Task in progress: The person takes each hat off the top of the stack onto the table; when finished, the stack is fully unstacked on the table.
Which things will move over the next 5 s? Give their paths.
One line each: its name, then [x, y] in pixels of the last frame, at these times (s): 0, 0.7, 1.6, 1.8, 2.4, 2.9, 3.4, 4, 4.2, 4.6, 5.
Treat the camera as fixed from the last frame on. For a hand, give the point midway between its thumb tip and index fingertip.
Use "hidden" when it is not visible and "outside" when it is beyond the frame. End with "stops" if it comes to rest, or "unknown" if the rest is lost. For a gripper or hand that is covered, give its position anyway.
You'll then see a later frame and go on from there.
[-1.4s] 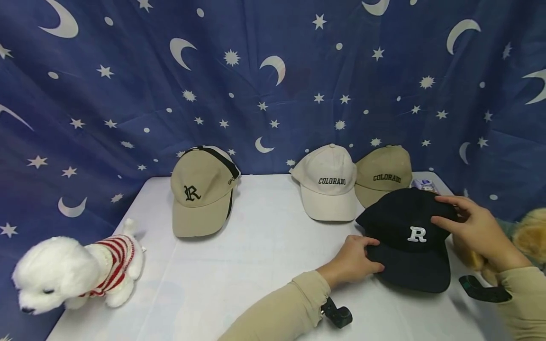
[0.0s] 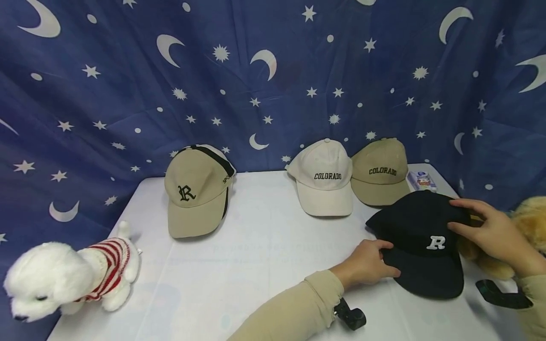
left hand: [395, 259] [396, 259] [396, 257] [388, 253] [348, 231] [292, 223] [245, 224] [202, 225] [190, 222] [177, 220] [171, 223]
right hand: [446, 212] [442, 211] [442, 206] [444, 204] [428, 202] [393, 204] [351, 203] [300, 202] [290, 201] [268, 194] [251, 186]

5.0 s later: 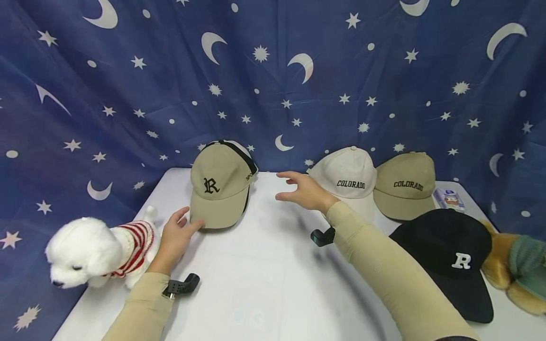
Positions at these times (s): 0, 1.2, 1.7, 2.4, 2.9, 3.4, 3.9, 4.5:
khaki cap with black gothic R: [220, 186] [222, 187] [224, 190] [224, 193] [226, 197] [230, 201] [246, 203] [274, 205]
left hand: [194, 214] [196, 201] [200, 202] [200, 204] [203, 205] [205, 205] [219, 206] [240, 213]
right hand: [275, 186] [259, 181] [254, 179] [241, 169] [239, 171] [242, 174] [262, 172] [296, 172]

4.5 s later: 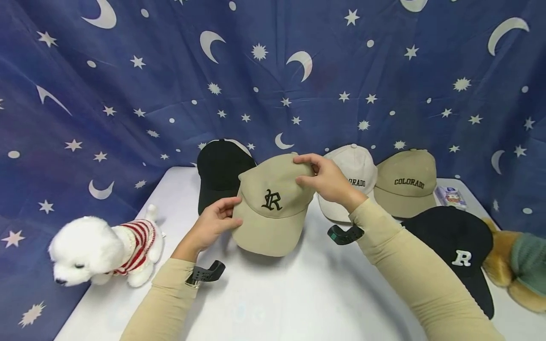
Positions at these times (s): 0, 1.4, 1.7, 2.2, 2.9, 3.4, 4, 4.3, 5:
khaki cap with black gothic R: [273, 204] [331, 211] [343, 224] [356, 239] [370, 244] [379, 245] [370, 240] [368, 238] [366, 236]
left hand: [240, 212] [294, 234] [308, 246] [325, 264] [342, 269] [352, 269] [343, 260] [340, 258] [338, 249]
right hand: [295, 170] [354, 176] [364, 186] [375, 199] [392, 206] [401, 206] [390, 203] [388, 202] [386, 201]

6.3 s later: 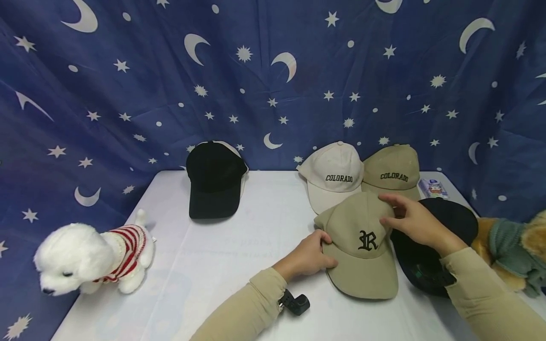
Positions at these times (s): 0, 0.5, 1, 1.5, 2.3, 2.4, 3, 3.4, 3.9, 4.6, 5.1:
left hand: [332, 253] [332, 255] [316, 246] [271, 229] [221, 207] [216, 204] [198, 196] [194, 200] [197, 205] [197, 204] [199, 209]
right hand: [378, 207] [379, 209] [383, 203] [368, 198] [314, 193] [306, 193] [264, 180] [255, 177] [253, 178] [246, 175] [239, 167]

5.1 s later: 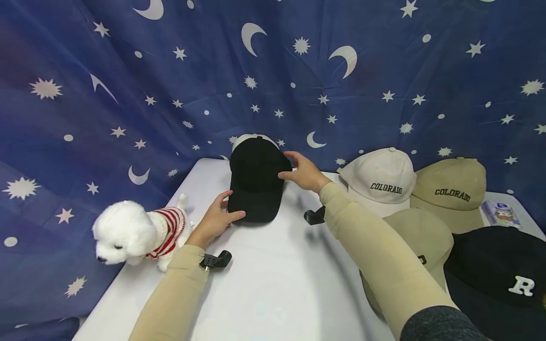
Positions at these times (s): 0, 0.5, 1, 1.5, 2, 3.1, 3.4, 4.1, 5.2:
plain black cap: [258, 180] [259, 182] [268, 183] [282, 192] [298, 206] [322, 240] [325, 248] [326, 260] [332, 262]
left hand: [236, 201] [240, 203] [249, 204] [261, 212] [273, 223] [292, 249] [295, 257] [294, 266] [301, 266]
right hand: [280, 164] [277, 160] [284, 157] [298, 165] [314, 178] [342, 209] [345, 216] [345, 228] [354, 230]

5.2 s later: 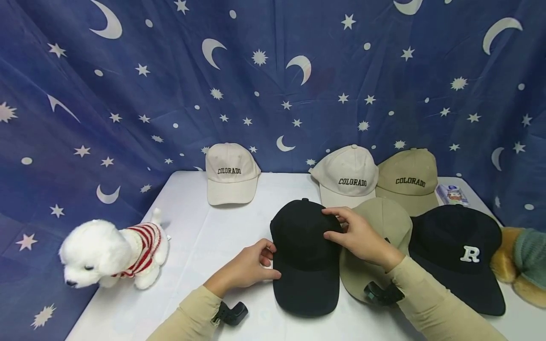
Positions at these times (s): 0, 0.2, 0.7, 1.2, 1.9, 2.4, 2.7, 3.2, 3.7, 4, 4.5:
cream COLORADO cap: [231, 174] [231, 174] [231, 174] [231, 174] [231, 174] [232, 172] [233, 172] [239, 174] [252, 177] [257, 177] [265, 176]
left hand: [277, 264] [276, 263] [266, 247] [243, 219] [223, 190] [220, 188] [219, 187] [224, 189] [236, 194] [241, 196] [253, 195]

